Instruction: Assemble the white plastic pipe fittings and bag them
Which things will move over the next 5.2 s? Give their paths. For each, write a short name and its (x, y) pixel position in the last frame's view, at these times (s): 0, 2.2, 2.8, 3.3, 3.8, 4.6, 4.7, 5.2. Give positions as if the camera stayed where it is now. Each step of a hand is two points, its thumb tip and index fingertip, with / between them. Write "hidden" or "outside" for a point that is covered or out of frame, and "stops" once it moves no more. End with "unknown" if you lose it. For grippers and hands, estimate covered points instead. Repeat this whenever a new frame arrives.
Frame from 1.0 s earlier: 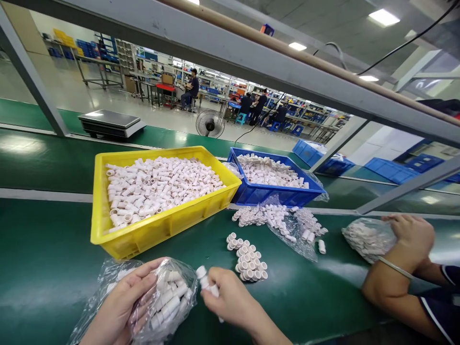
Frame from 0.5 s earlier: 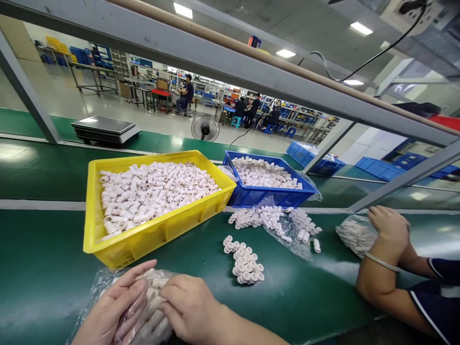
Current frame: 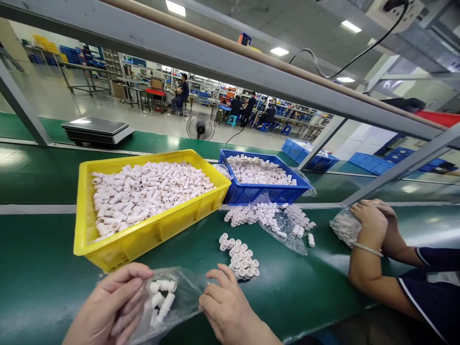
clear plastic bag of white fittings: (164, 302) hidden (173, 305) (183, 300) (178, 300) (179, 300) (179, 300) (177, 304)
handful of white pipe fittings: hidden (254, 271) (182, 308) hidden hidden hidden hidden hidden
handful of white pipe fittings: hidden hidden (247, 257) (247, 259) (246, 268) hidden hidden hidden
handful of white pipe fittings: hidden hidden hidden hidden (233, 263) (234, 265) (234, 265) (180, 299)
right hand: (205, 307)/(201, 308) (262, 275)/(258, 282) (193, 326)/(184, 322) (252, 270)/(245, 267) (256, 276)/(250, 278) (242, 270)/(237, 270) (241, 269)/(237, 272) (200, 313)/(188, 309)

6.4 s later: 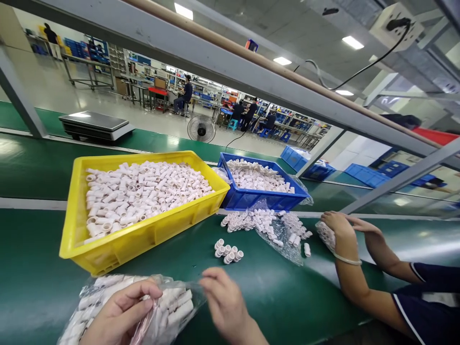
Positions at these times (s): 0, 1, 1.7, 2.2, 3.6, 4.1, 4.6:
clear plastic bag of white fittings: (171, 310) (162, 312) (167, 310) (159, 313) (144, 318) (176, 320) (193, 318)
handful of white pipe fittings: (234, 257) (169, 302) hidden hidden hidden hidden hidden
handful of white pipe fittings: hidden (227, 249) (223, 251) (166, 303) hidden hidden hidden
left hand: (160, 295)/(157, 294) (159, 294)/(159, 293) (157, 295)/(157, 296) (162, 292)/(161, 293) (136, 292)/(128, 308) (99, 255)/(78, 276) (151, 263)/(150, 258)
right hand: (210, 291)/(198, 284) (195, 312)/(179, 307) (234, 253)/(228, 255) (190, 319)/(175, 313) outside/(143, 296) (243, 258)/(237, 259) (249, 275)/(247, 283)

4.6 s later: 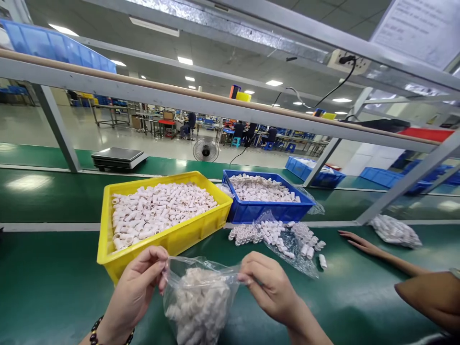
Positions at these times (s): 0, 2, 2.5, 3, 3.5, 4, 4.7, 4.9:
clear plastic bag of white fittings: (200, 303) (217, 287) (209, 274) (201, 271) (206, 311) (206, 300) (210, 305) (212, 304)
left hand: (167, 259)/(166, 256) (210, 258)/(208, 271) unknown
right hand: (245, 269)/(245, 277) (229, 251)/(221, 263) (205, 273)/(214, 247) (206, 292)/(198, 297) (203, 277)/(196, 272) (217, 259)/(218, 267) (215, 282)/(220, 273) (225, 275)/(224, 270)

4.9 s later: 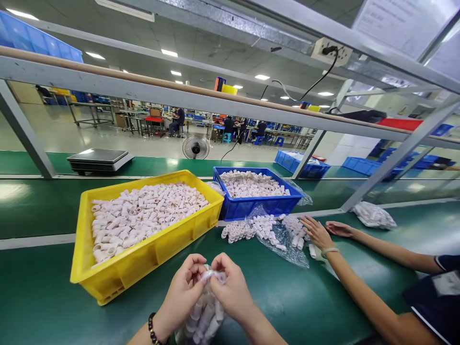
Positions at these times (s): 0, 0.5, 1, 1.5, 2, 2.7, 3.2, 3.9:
clear plastic bag of white fittings: (203, 312) (198, 312) (197, 305) (196, 306) (197, 311) (202, 299) (204, 290) (207, 299)
left hand: (207, 277)/(207, 264) (209, 265)/(212, 278) (185, 263)/(181, 280) (196, 265)/(190, 285) (209, 278)/(211, 295) (203, 251)/(209, 259) (197, 268)/(198, 254) (202, 265)/(204, 279)
right hand: (215, 279)/(214, 274) (212, 273)/(212, 279) (224, 303)/(226, 319) (223, 272)/(225, 300) (211, 268)/(205, 288) (211, 288)/(208, 270) (219, 264)/(213, 257) (217, 268)/(210, 276)

